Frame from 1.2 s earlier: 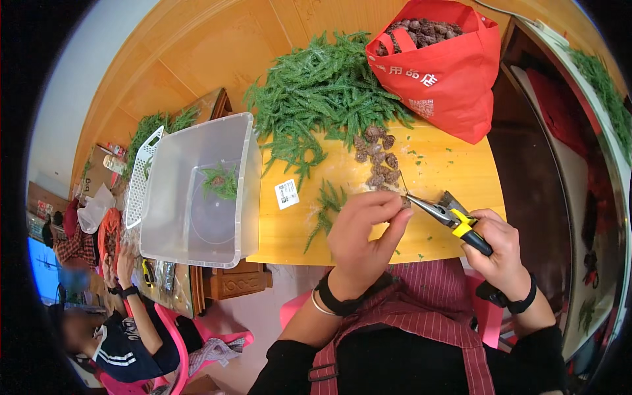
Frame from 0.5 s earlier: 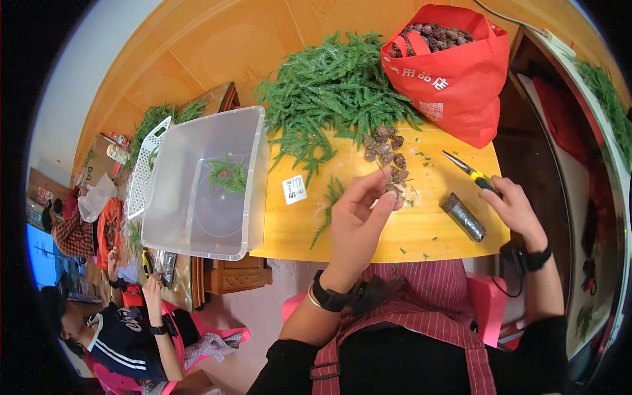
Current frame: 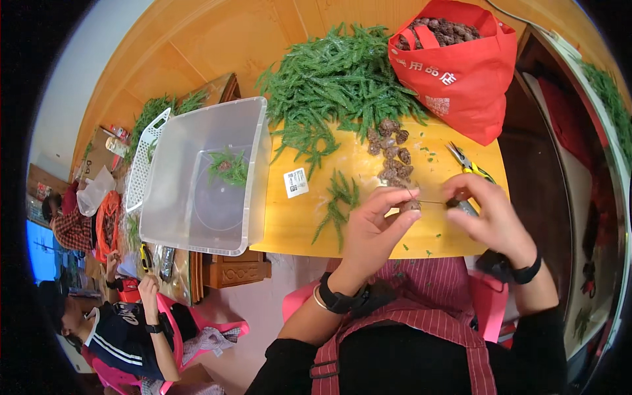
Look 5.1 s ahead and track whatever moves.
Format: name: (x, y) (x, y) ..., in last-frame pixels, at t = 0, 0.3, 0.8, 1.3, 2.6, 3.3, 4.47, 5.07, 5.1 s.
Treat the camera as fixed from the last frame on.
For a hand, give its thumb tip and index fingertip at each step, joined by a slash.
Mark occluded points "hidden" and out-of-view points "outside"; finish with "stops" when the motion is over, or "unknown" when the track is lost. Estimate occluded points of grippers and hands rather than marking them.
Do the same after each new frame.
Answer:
small pine cone with wire: (410, 206) (416, 218) (420, 225) (423, 211) (423, 223) (436, 226) (437, 214) (424, 208) (425, 207)
green fir sprig: (337, 204) (337, 204) (337, 204) (337, 204) (398, 188) (404, 203) (411, 193) stops
left hand: (410, 215)/(413, 193) (417, 226)/(424, 203) (418, 233)/(427, 212) (394, 219)/(386, 208) (378, 197)/(383, 171) (401, 197)/(402, 177) (404, 199)/(398, 189) (411, 201)/(406, 194) (412, 201)/(407, 193)
right hand: (452, 213)/(450, 190) (425, 227)/(415, 196) (429, 224)/(427, 205) (436, 206)/(428, 200) (428, 220)/(412, 213) (438, 227)/(427, 222) (427, 223)/(437, 210) (426, 218)/(437, 201) (425, 218)/(437, 201)

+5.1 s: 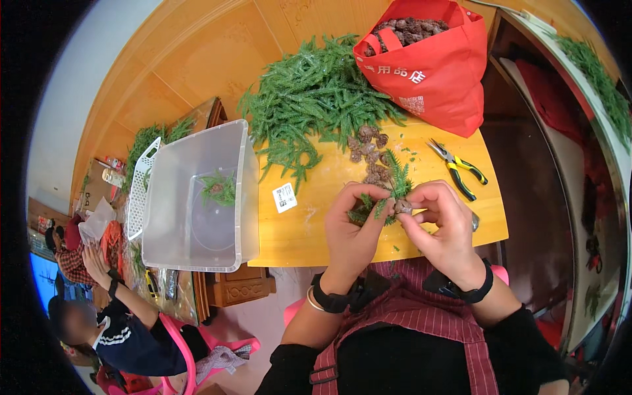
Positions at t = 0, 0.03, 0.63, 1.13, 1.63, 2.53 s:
green fir sprig: (385, 196) (385, 195) (382, 195) (384, 200) (391, 206) (414, 239)
left hand: (387, 203)/(381, 196) (388, 203)/(382, 196) (387, 208)/(380, 197) (395, 215)/(381, 197) (392, 223)/(389, 212) (408, 247)/(412, 239)
right hand: (405, 217)/(413, 199) (405, 217)/(413, 199) (401, 213)/(412, 196) (403, 217)/(417, 207) (426, 211)/(420, 195) (427, 237)/(424, 222)

